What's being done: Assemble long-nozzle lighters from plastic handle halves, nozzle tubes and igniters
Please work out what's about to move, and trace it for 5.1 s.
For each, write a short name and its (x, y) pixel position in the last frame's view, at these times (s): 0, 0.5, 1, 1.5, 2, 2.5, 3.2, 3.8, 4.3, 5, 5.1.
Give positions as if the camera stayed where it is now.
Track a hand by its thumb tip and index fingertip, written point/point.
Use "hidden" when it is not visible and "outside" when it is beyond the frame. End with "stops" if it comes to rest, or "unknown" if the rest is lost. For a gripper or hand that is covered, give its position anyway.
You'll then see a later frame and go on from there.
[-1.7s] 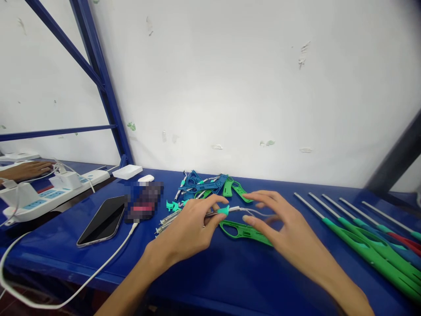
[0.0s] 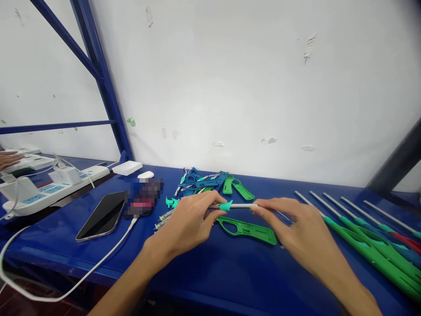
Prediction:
metal nozzle tube with teal collar and wires: (225, 206) (226, 204) (228, 208) (223, 202) (229, 210) (219, 200) (211, 193) (216, 200) (215, 217) (213, 223) (213, 223)
left hand: (222, 210)/(227, 208) (223, 209)/(227, 205) (224, 212)/(230, 208) (221, 207)/(226, 203) (224, 211)/(230, 208) (218, 205)/(222, 202) (210, 197)/(214, 193) (218, 205)/(221, 199) (216, 222)/(218, 221) (213, 226)/(215, 225) (213, 225)/(216, 225)
right hand: (254, 208)/(250, 206) (261, 206)/(258, 203) (252, 212)/(247, 212) (258, 210)/(254, 208) (250, 213)/(247, 213) (253, 210)/(250, 209) (269, 200)/(258, 200) (256, 218)/(253, 198) (247, 223)/(244, 228) (253, 237)/(246, 227) (254, 237)/(247, 227)

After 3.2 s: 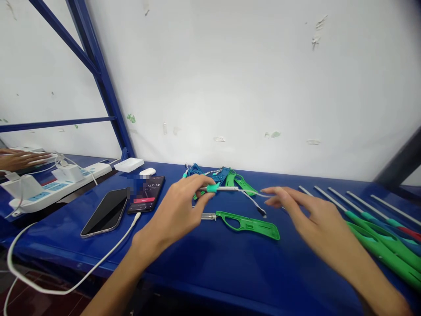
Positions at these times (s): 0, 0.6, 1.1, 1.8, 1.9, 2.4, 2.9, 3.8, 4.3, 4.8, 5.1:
metal nozzle tube with teal collar and wires: (212, 189) (218, 196) (217, 213) (215, 219) (215, 219) (216, 201) (207, 184) (217, 208) (217, 211) (205, 217) (204, 217)
green plastic handle half: (249, 225) (249, 225) (249, 225) (250, 233) (250, 233) (254, 234) (255, 229) (251, 237) (251, 237) (248, 235) (248, 235)
left hand: (211, 194)/(216, 189) (219, 201)/(222, 195) (218, 218)/(219, 217) (215, 222)/(217, 221) (215, 221)/(217, 221) (216, 206)/(218, 202) (208, 188)/(209, 183) (219, 210)/(222, 208) (218, 214)/(221, 214) (203, 218)/(208, 219) (202, 219)/(207, 219)
right hand: (272, 196)/(261, 196) (258, 214)/(255, 193) (249, 219)/(246, 224) (255, 233)/(249, 222) (256, 233)/(249, 222) (265, 232)/(260, 210) (270, 237)/(275, 233) (254, 211)/(249, 204) (245, 217)/(242, 216) (239, 229)/(232, 224) (241, 232)/(234, 231)

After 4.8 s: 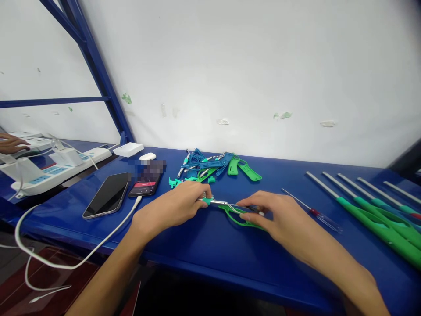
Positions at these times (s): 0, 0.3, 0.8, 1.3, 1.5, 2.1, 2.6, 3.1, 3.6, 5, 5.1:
metal nozzle tube with teal collar and wires: (207, 201) (206, 201) (206, 208) (213, 214) (214, 215) (227, 219) (232, 217) stops
green plastic handle half: (251, 219) (251, 219) (253, 223) (261, 228) (262, 229) (263, 229) (267, 228) (269, 226) stops
left hand: (204, 203)/(209, 203) (203, 203)/(209, 204) (203, 209)/(211, 210) (210, 215)/(217, 219) (210, 218)/(218, 217) (225, 216)/(230, 224) (227, 215)/(232, 225) (228, 215)/(232, 224) (228, 214)/(231, 223) stops
right hand: (242, 213)/(234, 208) (243, 216)/(236, 214) (246, 218)/(240, 218) (255, 224)/(247, 223) (256, 225)/(248, 225) (256, 223)/(247, 224) (273, 235)/(268, 226) (266, 223)/(267, 226) (268, 212)/(266, 214) (274, 221)/(267, 216) (275, 222)/(267, 218)

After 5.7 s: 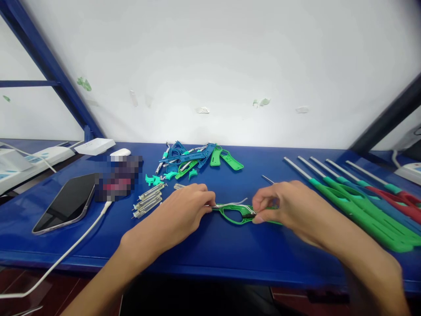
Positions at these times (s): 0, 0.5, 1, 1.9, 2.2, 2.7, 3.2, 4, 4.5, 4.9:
left hand: (210, 205)/(211, 215) (209, 205)/(211, 215) (210, 205)/(211, 215) (210, 203)/(214, 213) (208, 203)/(213, 213) (210, 203)/(213, 215) (209, 204)/(213, 214) (207, 207)/(234, 212) (205, 206)/(235, 210) (207, 206)/(231, 210)

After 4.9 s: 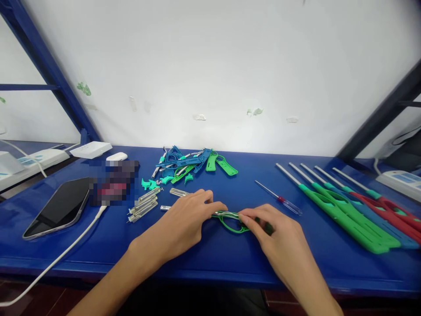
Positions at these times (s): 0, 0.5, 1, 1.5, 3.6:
left hand: (201, 211)/(225, 214) (196, 214)/(228, 216) (200, 211)/(228, 215) (194, 216)/(234, 218) (213, 220)/(221, 216)
right hand: (244, 214)/(238, 219) (248, 220)/(242, 220) (253, 217)/(245, 218) (255, 217)/(246, 218) (244, 227)/(240, 220)

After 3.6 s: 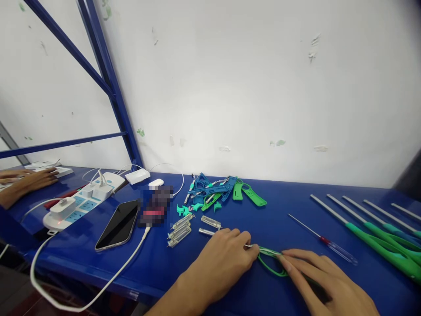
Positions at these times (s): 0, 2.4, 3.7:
left hand: (248, 254)/(255, 251) (230, 259)/(252, 259) (237, 242)/(254, 242)
right hand: (284, 267)/(276, 258) (283, 267)/(277, 258) (288, 258)/(287, 249)

